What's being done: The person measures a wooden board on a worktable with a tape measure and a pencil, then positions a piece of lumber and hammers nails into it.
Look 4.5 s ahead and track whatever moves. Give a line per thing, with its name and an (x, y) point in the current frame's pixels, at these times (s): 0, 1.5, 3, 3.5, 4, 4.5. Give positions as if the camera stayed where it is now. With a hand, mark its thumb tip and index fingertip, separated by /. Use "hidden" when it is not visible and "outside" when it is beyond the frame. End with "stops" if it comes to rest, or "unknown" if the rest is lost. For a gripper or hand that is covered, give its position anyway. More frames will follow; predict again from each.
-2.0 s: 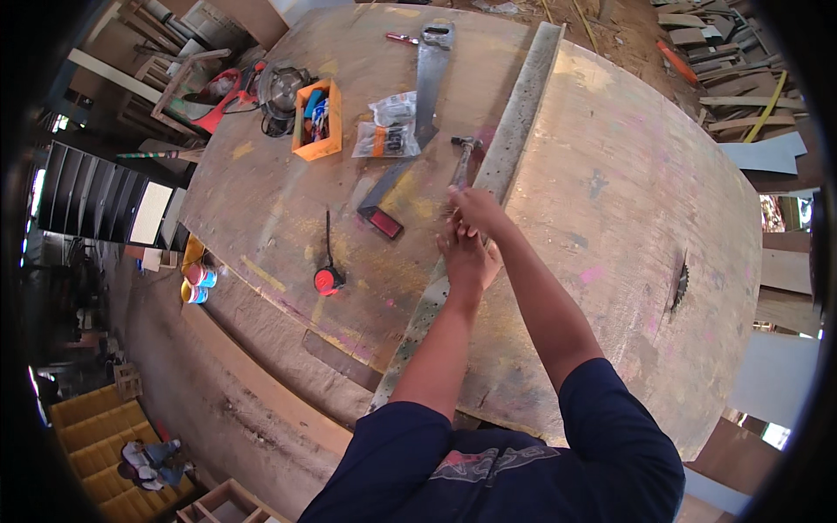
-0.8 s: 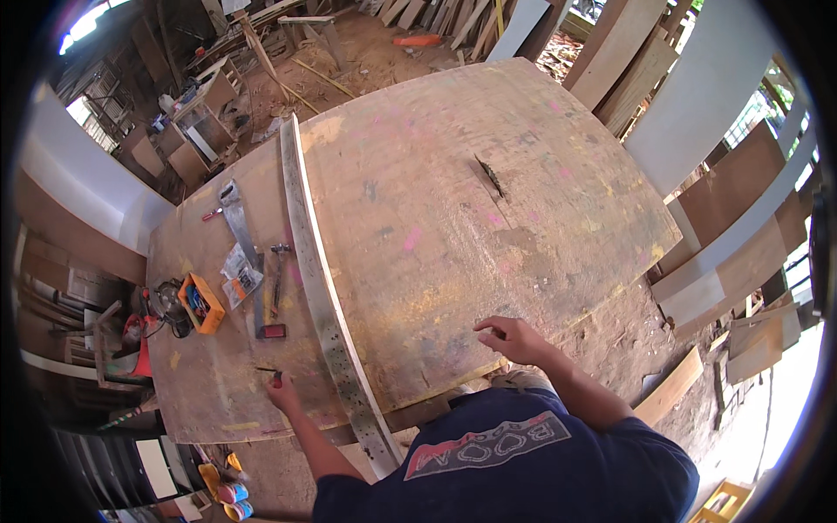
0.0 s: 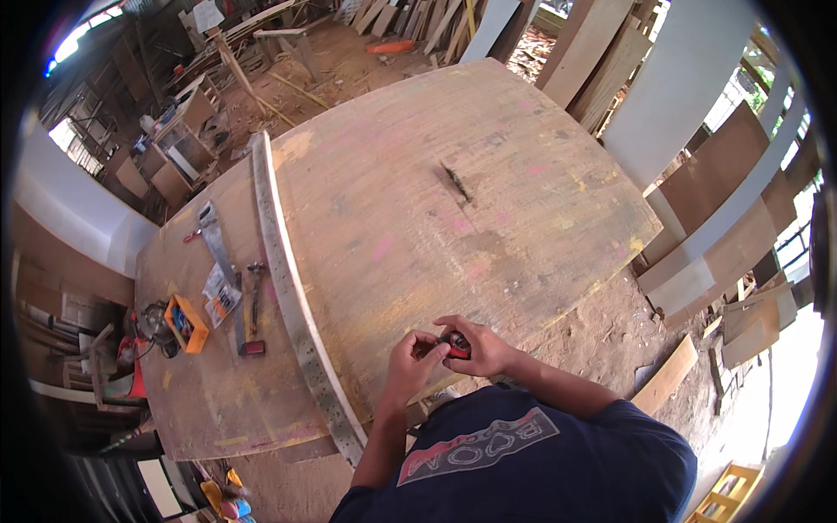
red and black tape measure: (456, 345) (586, 227) (583, 235) (583, 235) (585, 236) (578, 262)
left hand: (442, 347)/(437, 338) (346, 258)/(351, 260) (335, 262)/(344, 265) (337, 263)/(344, 266) (340, 263)/(345, 267) (425, 268)/(429, 273)
right hand: (449, 360)/(443, 324) (579, 223)/(583, 227) (576, 230)/(581, 236) (575, 231)/(581, 237) (577, 233)/(581, 239) (561, 266)/(561, 263)

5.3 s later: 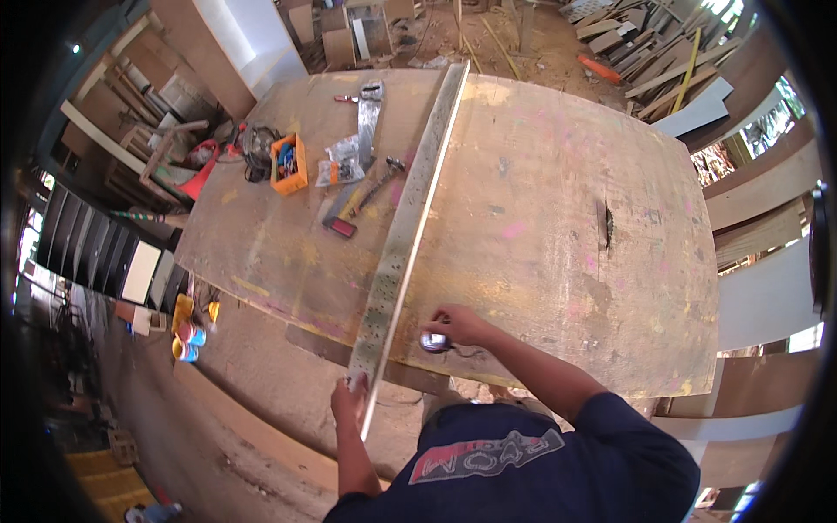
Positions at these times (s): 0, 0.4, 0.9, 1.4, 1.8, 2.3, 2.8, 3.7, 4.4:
hammer with dark handle: (377, 186) (377, 186) (377, 186) (377, 186) (377, 186) (377, 186) (377, 186) (337, 232) (460, 423)
red and black tape measure: (435, 340) (342, 267) stops
long gray-white board with wooden crosspiece: (402, 246) (412, 240) (406, 228) (403, 283) (413, 287) (407, 288) (407, 292) (404, 275) (388, 286)
left hand: (363, 377)/(349, 384) (366, 374)/(357, 384) (354, 384)/(348, 393) (352, 409)/(359, 418) (385, 418)/(396, 428) (387, 411)/(392, 406) (358, 253)/(354, 247) (322, 246)/(319, 259) (358, 429)/(348, 411)
right hand: (425, 326)/(436, 323) (373, 293)/(378, 290) (436, 375)/(437, 386) (430, 416)/(441, 416) (375, 424)/(399, 422) (361, 442)/(396, 419) (360, 445)/(401, 427) (354, 414)/(393, 402) (426, 431)/(429, 422)

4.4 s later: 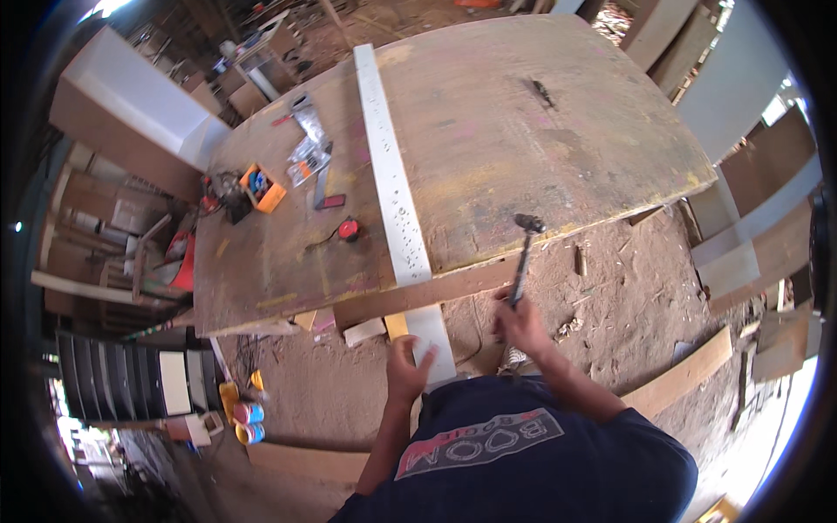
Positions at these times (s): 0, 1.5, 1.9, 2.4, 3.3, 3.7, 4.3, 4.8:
hammer with dark handle: (522, 261) (445, 269) (530, 288) (598, 281) (514, 268) (508, 274) (505, 281) (507, 283)
long gray-white board with wooden crosspiece: (398, 209) (397, 214) (433, 211) (431, 213) (422, 198) stops
left hand: (441, 354)/(424, 344) (439, 366)/(423, 360) (492, 360)/(469, 353) (446, 271)/(442, 260) (393, 224)/(395, 211) (373, 223)/(371, 204) (437, 247)/(435, 236) (446, 249)/(445, 241)
right hand: (501, 303)/(498, 298) (457, 292)/(464, 282) (541, 289)/(526, 295) (592, 300)/(596, 303) (516, 295)/(520, 303) (513, 302)/(515, 309) (509, 311)/(515, 312) (514, 312)/(521, 308)

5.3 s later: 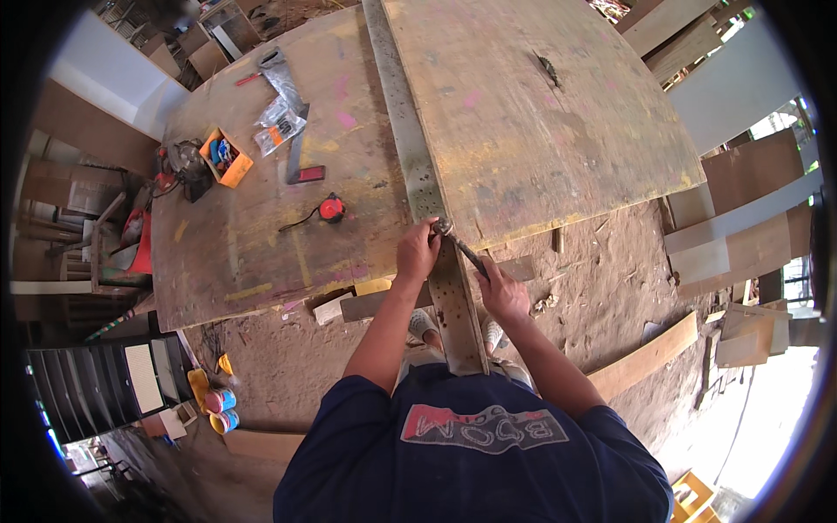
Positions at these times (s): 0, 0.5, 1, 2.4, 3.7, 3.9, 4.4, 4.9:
hammer with dark handle: (466, 250) (478, 245) (562, 236) (372, 108) (506, 155) (501, 158) (517, 176) (533, 194)
long gray-white board with wooden crosspiece: (420, 177) (420, 177) (421, 192) (370, 244) (391, 210) (390, 211) (393, 208) (391, 201)
left hand: (438, 237)/(435, 220) (447, 261)/(426, 243) (467, 340)/(433, 301) (427, 465)/(419, 440) (413, 411)/(391, 389) (388, 431)/(367, 411) (388, 447)/(365, 429) (392, 444)/(363, 429)
right hand: (478, 275)/(484, 259) (488, 277)/(493, 261) (559, 264)/(557, 268) (386, 113)/(387, 97) (524, 184)/(521, 160) (520, 180)/(517, 162) (415, 125)/(418, 121) (413, 131)/(419, 126)

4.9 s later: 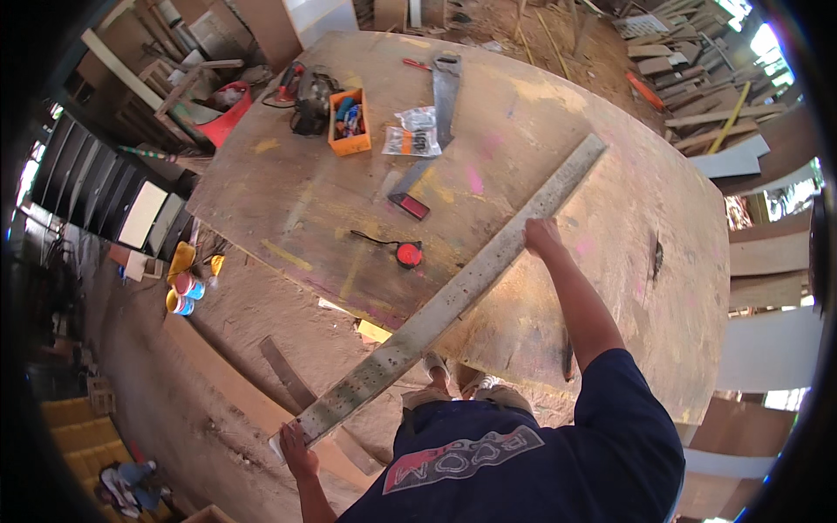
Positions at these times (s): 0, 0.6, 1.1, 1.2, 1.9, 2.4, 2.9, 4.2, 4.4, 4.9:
long gray-white board with wooden crosspiece: (466, 288) (474, 275) (480, 271) (482, 271) (479, 272) (484, 265) (495, 256) (500, 254) (500, 252) (507, 238)
left hand: (309, 448)/(296, 423) (505, 294)/(494, 256) (504, 291)/(496, 256) (504, 293)/(497, 257) (506, 290)/(501, 253) (510, 287)/(506, 250) (510, 285)/(506, 250) (410, 188)/(405, 178) (428, 182)/(429, 174) (485, 219)/(483, 217)
right hand: (524, 233)/(532, 232) (525, 235)/(528, 232) (525, 244)/(532, 246) (527, 245)/(534, 248) (533, 242)/(540, 245) (537, 238)/(544, 241) (536, 238)/(543, 240) (523, 238)/(538, 221) (521, 237)/(536, 220) (521, 229)/(533, 215)

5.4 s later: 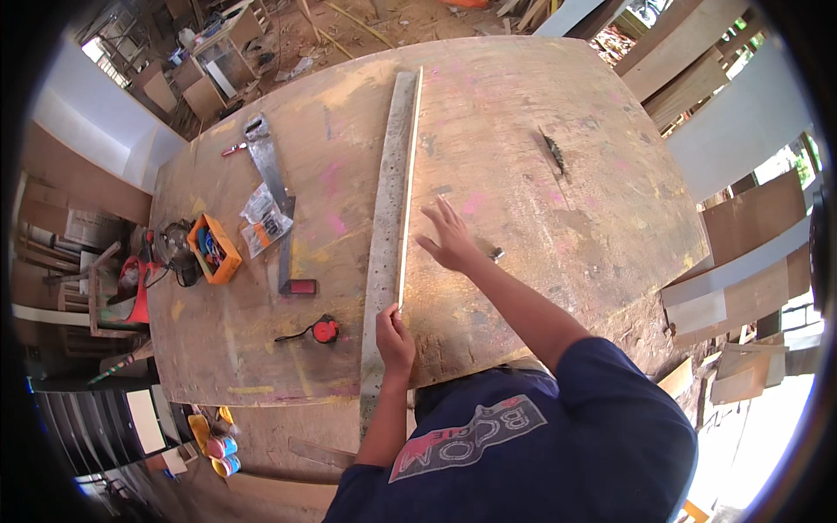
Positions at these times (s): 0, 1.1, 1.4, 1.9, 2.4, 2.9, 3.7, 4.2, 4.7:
hammer with dark handle: (497, 256) (542, 307) (540, 305) (537, 307) (540, 301) (540, 308) (545, 301) (541, 306) (549, 307)
long gray-white board with wooden crosspiece: (388, 255) (386, 304) stops
left hand: (395, 316)/(394, 308) (493, 323)/(491, 296) stops
right hand: (419, 242)/(426, 212) (555, 326)/(555, 322) (554, 323)/(555, 318) (552, 322)/(554, 312) (555, 319)/(555, 308) (554, 323)/(554, 312) (558, 318)/(559, 307) (551, 323)/(554, 314) (560, 324)/(561, 314)

